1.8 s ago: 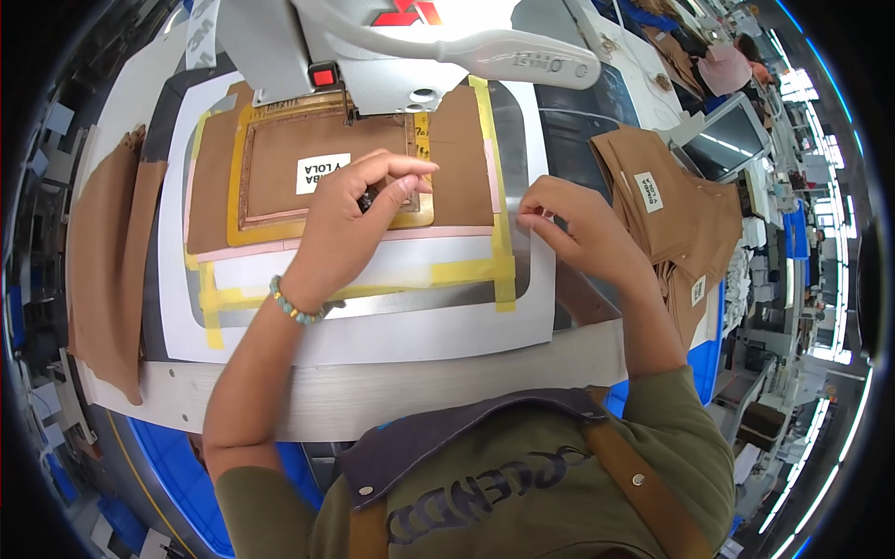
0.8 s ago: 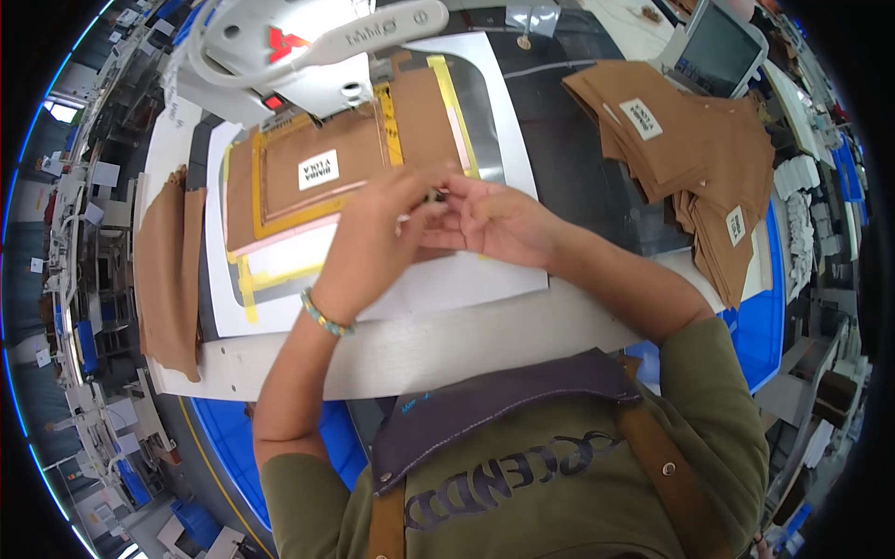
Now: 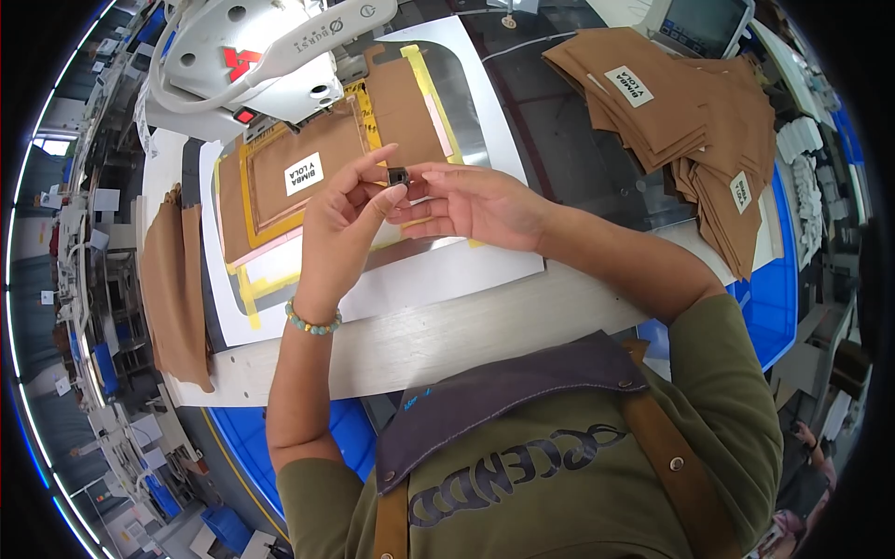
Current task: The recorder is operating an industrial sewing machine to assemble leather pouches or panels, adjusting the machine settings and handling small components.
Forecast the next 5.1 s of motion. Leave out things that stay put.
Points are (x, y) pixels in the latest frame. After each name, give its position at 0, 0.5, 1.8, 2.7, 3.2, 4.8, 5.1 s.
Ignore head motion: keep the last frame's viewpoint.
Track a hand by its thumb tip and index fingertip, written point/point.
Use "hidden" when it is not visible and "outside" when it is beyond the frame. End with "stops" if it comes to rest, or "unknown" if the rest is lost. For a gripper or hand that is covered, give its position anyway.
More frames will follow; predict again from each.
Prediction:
empty metal bobbin: hidden (416, 170) (435, 196) (305, 1) outside hidden hidden
left hand: (398, 194)/(395, 156) (405, 191)/(400, 163) (421, 208)/(429, 184) outside outside outside outside
right hand: (432, 171)/(391, 179) (433, 179)/(389, 170) (451, 205)/(395, 187) outside outside outside outside

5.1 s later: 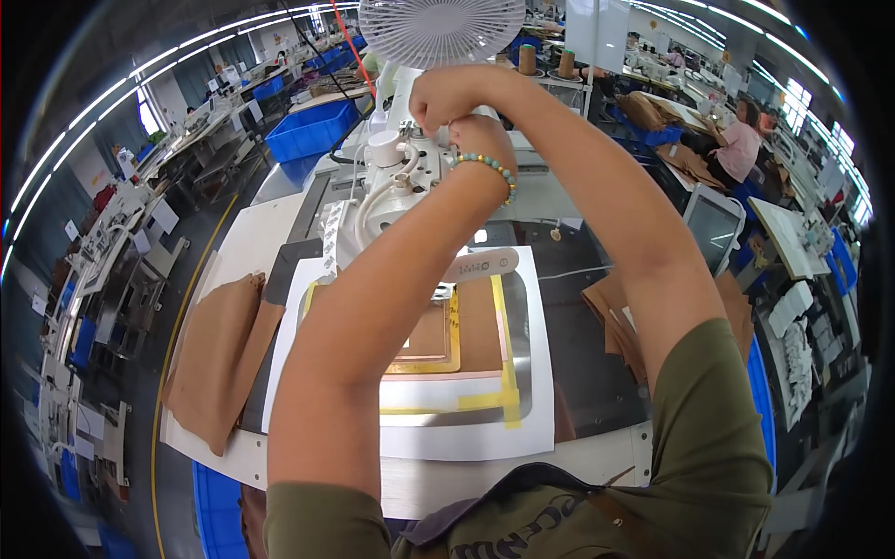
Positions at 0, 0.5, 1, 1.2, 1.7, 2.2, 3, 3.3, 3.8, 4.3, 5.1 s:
dark metal bobbin case: hidden hidden hidden hidden hidden hidden hidden (505, 296) (450, 316) hidden hidden
dark round bobbin with thread: hidden hidden hidden hidden hidden hidden hidden (537, 267) (474, 275) (448, 262) (440, 270)
left hand: (480, 151)/(472, 142) (498, 151)/(490, 137) (510, 148)/(498, 128) (504, 138)/(494, 125) (512, 146)/(497, 126) (510, 120)/(493, 111) (543, 279)/(546, 273) (554, 276)/(553, 257) (452, 265)/(476, 248) (428, 252)/(464, 244) (423, 258)/(456, 251)
right hand: (418, 132)/(428, 129) (435, 132)/(434, 129) (417, 122)/(418, 112) (436, 125)/(440, 119) (419, 116)/(420, 108) (433, 125)/(432, 121) (413, 122)/(412, 125) (387, 134)/(396, 129) (484, 106)/(493, 106) (740, 281)/(741, 272) (753, 303)/(751, 295)

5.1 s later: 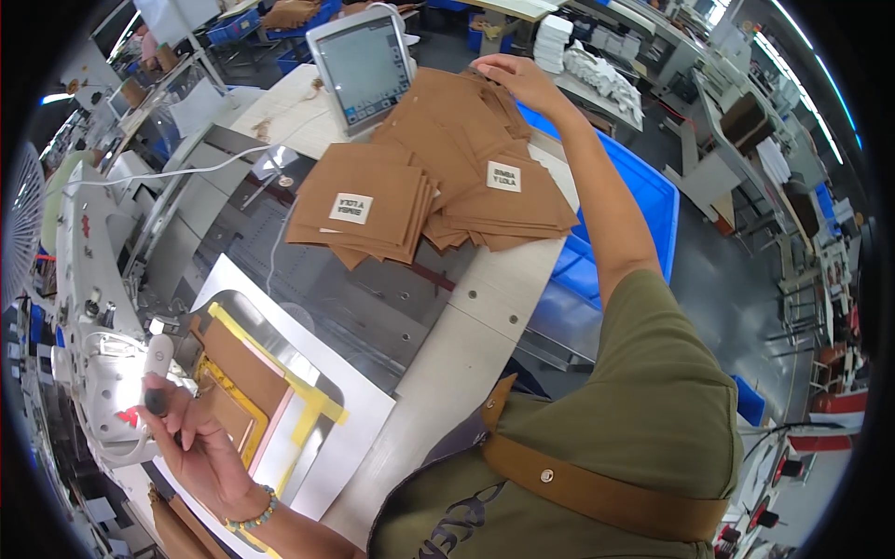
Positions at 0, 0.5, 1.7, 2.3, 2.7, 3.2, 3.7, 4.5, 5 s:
dark round bobbin with thread: (157, 402) (174, 401) (182, 402) (186, 397) (171, 398) (153, 397) (169, 388) (183, 405) (177, 402)
large fanned pile of brown panels: (459, 119) (459, 119) (459, 119) (459, 119) (456, 120) (432, 123) stops
left hand: (140, 412)/(149, 375) (153, 417)/(157, 380) (165, 415)/(165, 375) (168, 412)/(170, 373) (159, 409)/(168, 371) (143, 412)/(154, 363) (153, 404)/(161, 364) (164, 416)/(174, 379) (161, 415)/(170, 377)
right hand: (481, 72)/(475, 67) (425, 80)/(425, 81) (447, 64)/(439, 64) (454, 54)/(451, 56) (425, 32)/(429, 42) (455, 215)/(416, 187) (426, 115)/(426, 105) (447, 9)/(436, 15) outside

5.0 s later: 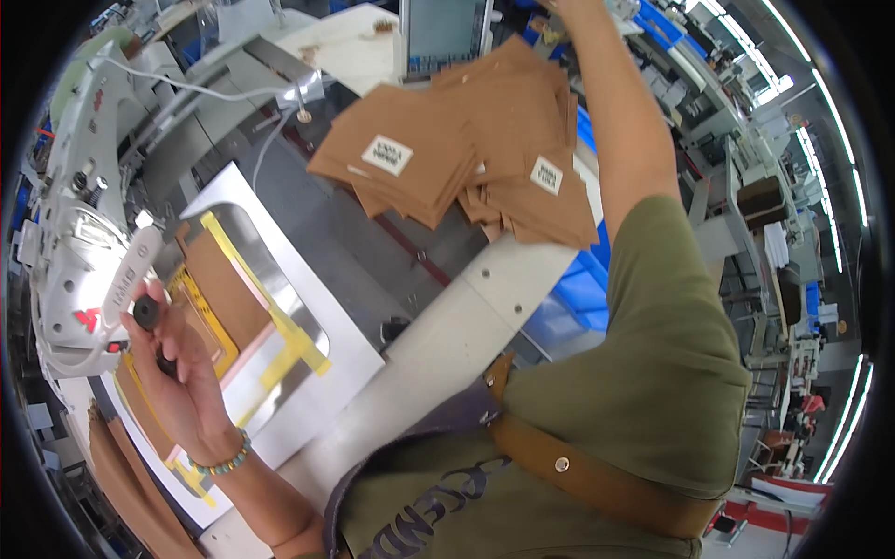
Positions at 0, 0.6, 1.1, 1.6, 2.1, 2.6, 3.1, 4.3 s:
dark round bobbin with thread: (145, 313) (149, 303) (152, 304) (153, 304) (160, 297) (161, 316) stops
left hand: (124, 325)/(144, 282) (127, 318)/(147, 271) (133, 317)/(149, 271) (126, 320)/(147, 274) (131, 312)/(155, 269) (136, 323)/(156, 286) (142, 331)/(157, 294) (135, 331)/(154, 293)

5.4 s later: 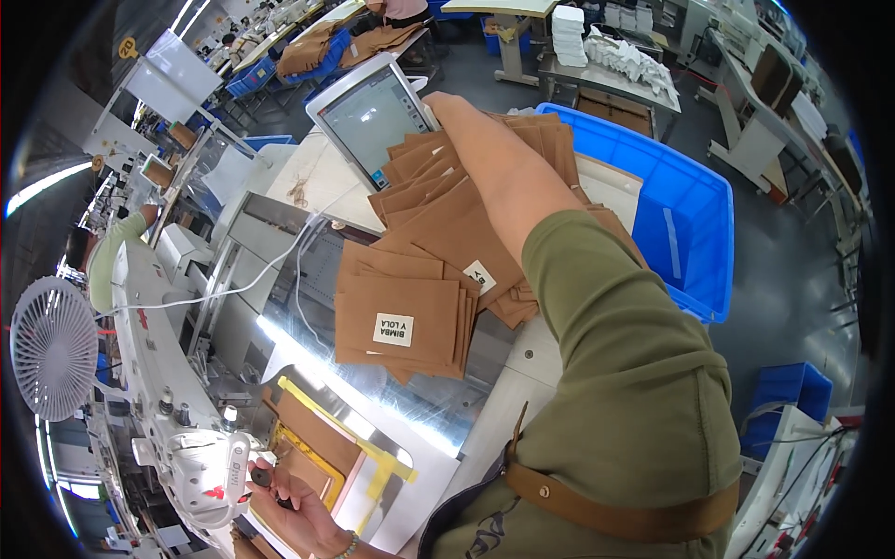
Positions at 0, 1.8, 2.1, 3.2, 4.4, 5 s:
dark metal bobbin case: (284, 502) (285, 491) (284, 480) hidden (363, 508) (376, 482)
dark round bobbin with thread: (260, 477) (263, 462) (262, 451) (266, 433) (360, 489) (376, 462)
red-tipped thread snips on a cord: hidden hidden hidden (142, 377) (430, 81) (434, 115)
left hand: (247, 485)/(252, 461) (245, 474)/(251, 447) (244, 461)/(250, 436) (256, 441)/(263, 422) (340, 483)/(362, 479) (357, 452)/(380, 451)

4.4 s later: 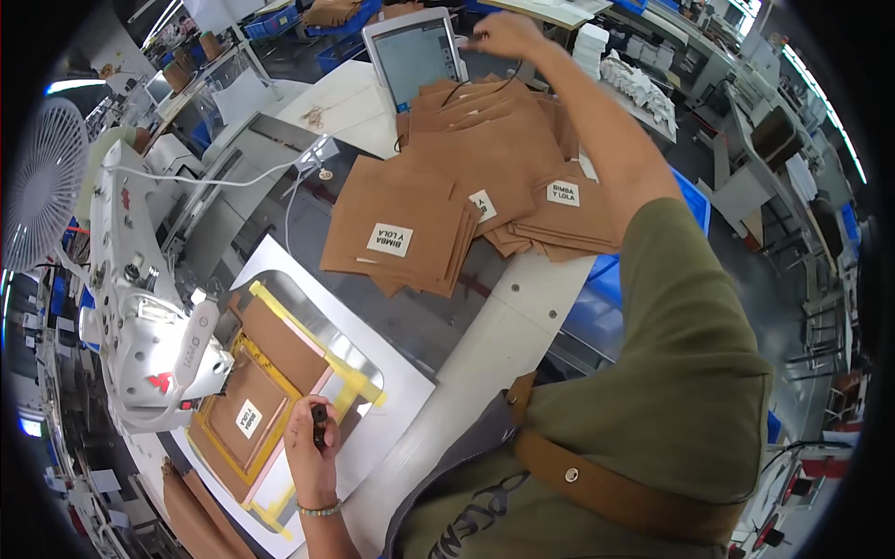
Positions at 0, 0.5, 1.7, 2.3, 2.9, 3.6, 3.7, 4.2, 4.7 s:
dark metal bobbin case: (319, 436) (340, 404) (355, 395) (360, 397) (322, 279) hidden hidden hidden (330, 394)
dark round bobbin with thread: (319, 414) (343, 381) (360, 375) (366, 375) (321, 259) (329, 283) (331, 286) (337, 304) (334, 370)
red-tipped thread snips on a cord: (475, 41) (465, 73) (463, 76) (465, 79) (622, 150) (592, 166) stops
small stack of brown labelled panels: (566, 212) (566, 212) (566, 212) (566, 212) (566, 212) (576, 223) (576, 226) (598, 231) (562, 116)
left hand: (299, 403)/(322, 402) (325, 365)/(349, 371) (345, 361)/(365, 365) (352, 360)/(373, 365) (307, 238)/(328, 246) (326, 247)/(339, 249) (334, 251)/(348, 253) (325, 286)/(344, 286) (318, 355)/(342, 354)
right hand: (453, 43)/(478, 34) (457, 89)/(476, 78) (453, 97)/(476, 83) (455, 100)/(478, 84) (615, 136)/(604, 143) (574, 214)/(576, 176) (574, 222)/(573, 205) (609, 214)/(599, 186) (594, 65)/(587, 57)

